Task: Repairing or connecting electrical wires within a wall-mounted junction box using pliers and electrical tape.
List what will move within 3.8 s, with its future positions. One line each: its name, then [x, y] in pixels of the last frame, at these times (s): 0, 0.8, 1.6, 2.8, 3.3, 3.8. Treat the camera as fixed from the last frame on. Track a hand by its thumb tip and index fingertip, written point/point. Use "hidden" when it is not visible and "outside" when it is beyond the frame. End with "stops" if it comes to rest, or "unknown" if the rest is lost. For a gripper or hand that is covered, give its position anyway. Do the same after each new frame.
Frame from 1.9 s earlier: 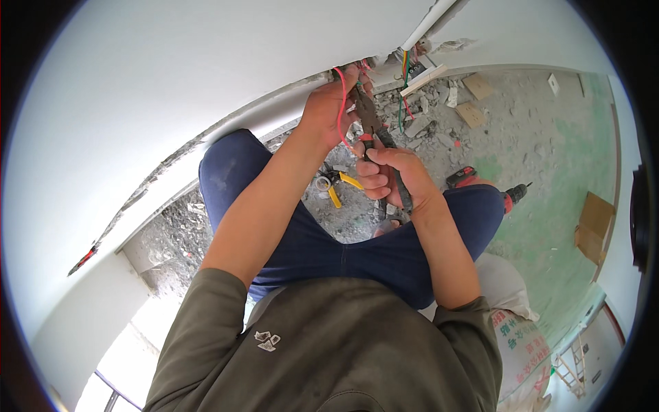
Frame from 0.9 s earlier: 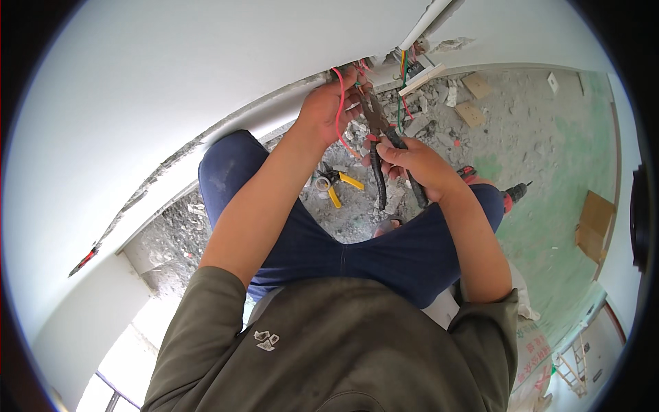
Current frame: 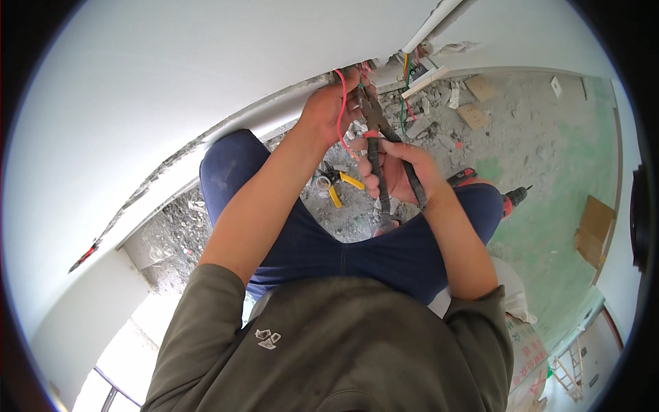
black-handled pliers: [380, 131] [398, 123] [389, 131] [370, 135] [394, 137] [392, 126]
right hand: [390, 140]/[365, 147] [402, 141]/[413, 124] [390, 136]/[374, 139] [385, 139]/[367, 136] [386, 149]/[397, 135] [386, 143]/[404, 136]

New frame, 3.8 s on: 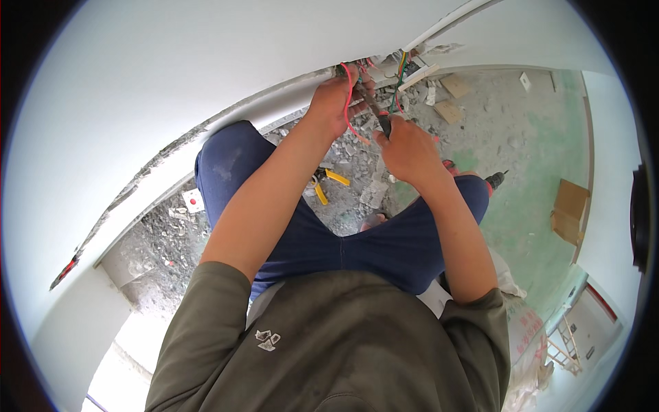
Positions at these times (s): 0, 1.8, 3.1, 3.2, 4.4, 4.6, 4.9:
right hand: [378, 133]/[392, 127] [371, 137]/[375, 138] [384, 133]/[400, 130] [383, 132]/[399, 132] [376, 141]/[369, 138] [374, 138]/[371, 142] [366, 132]/[364, 142]

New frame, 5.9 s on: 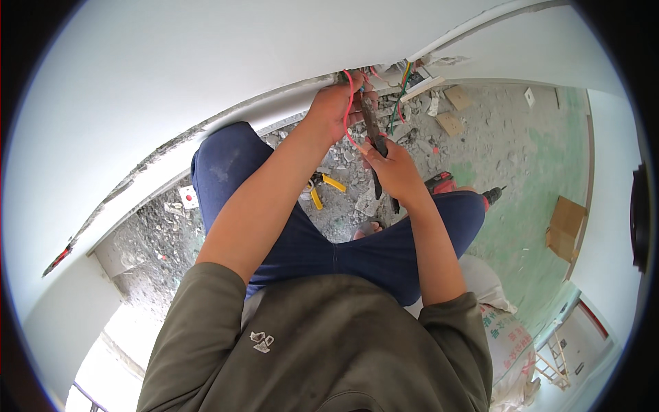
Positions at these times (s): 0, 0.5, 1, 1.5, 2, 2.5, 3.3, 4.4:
black-handled pliers: [375, 139] [372, 137] [384, 146] [380, 128] [380, 127] [379, 125] [379, 118] [358, 136]
right hand: [365, 148]/[369, 149] [371, 138]/[359, 151] [373, 152]/[379, 136] [373, 143]/[401, 114] [377, 138]/[406, 110] [375, 133]/[403, 107] [383, 120]/[396, 101] [346, 145]/[343, 146]

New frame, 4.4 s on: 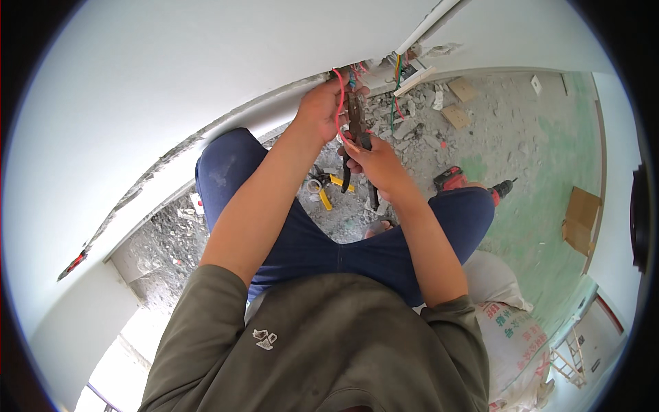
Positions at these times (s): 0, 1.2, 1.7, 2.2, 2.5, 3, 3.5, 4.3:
black-handled pliers: [357, 135] [357, 136] [373, 127] [370, 132] [370, 131] [375, 126] [381, 116] [368, 128]
right hand: [346, 145]/[343, 146] [344, 136]/[341, 141] [370, 131]/[356, 142] [367, 133]/[352, 145] [367, 132]/[352, 147] [370, 126]/[358, 146] [378, 126]/[378, 147] [362, 130]/[354, 145]

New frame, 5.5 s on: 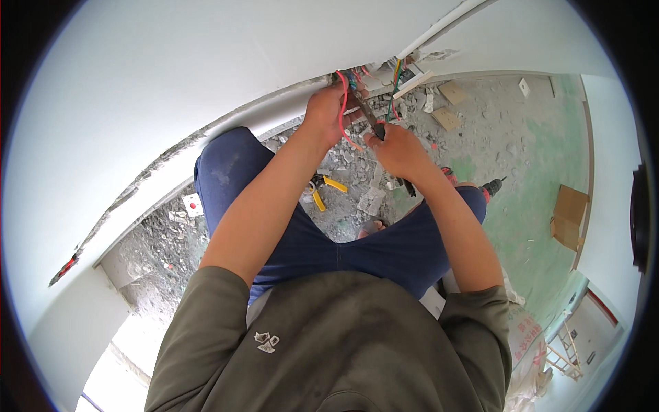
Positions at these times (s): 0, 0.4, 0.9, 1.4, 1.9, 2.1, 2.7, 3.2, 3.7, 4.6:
black-handled pliers: [376, 127] [373, 126] [375, 127] [371, 130] [373, 127] [373, 126] [357, 128] [380, 122] [383, 125] [363, 129]
right hand: [367, 138]/[384, 139] [363, 136]/[372, 144] [367, 139]/[372, 145] [361, 140]/[361, 146] [362, 136]/[366, 143] [359, 134]/[364, 146] [369, 132]/[360, 141] [373, 133]/[385, 131] [372, 136]/[377, 145] [358, 142]/[351, 141]

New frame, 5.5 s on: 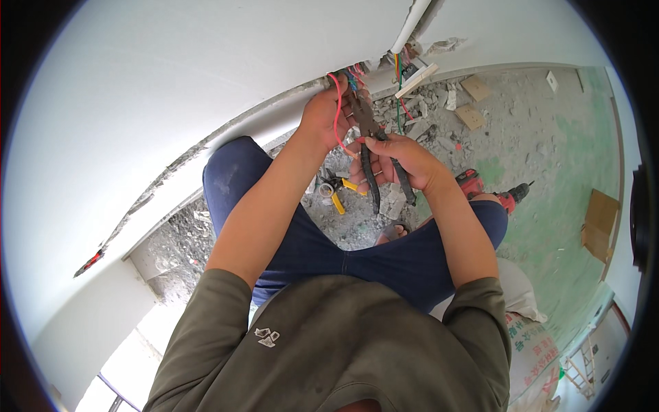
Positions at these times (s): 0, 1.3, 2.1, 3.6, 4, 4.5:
black-handled pliers: [371, 133] [367, 131] [371, 126] [418, 176] [462, 209] [418, 157]
left hand: [342, 75]/[356, 83] [339, 74]/[355, 85] [340, 73]/[353, 82] [357, 90]/[350, 95] [369, 90]/[367, 95] [376, 202]/[384, 203]
right hand: [369, 135]/[353, 149] [358, 141]/[359, 152] [363, 129]/[360, 146] [414, 172]/[393, 173] [448, 204]/[445, 208] [416, 169]/[423, 161]

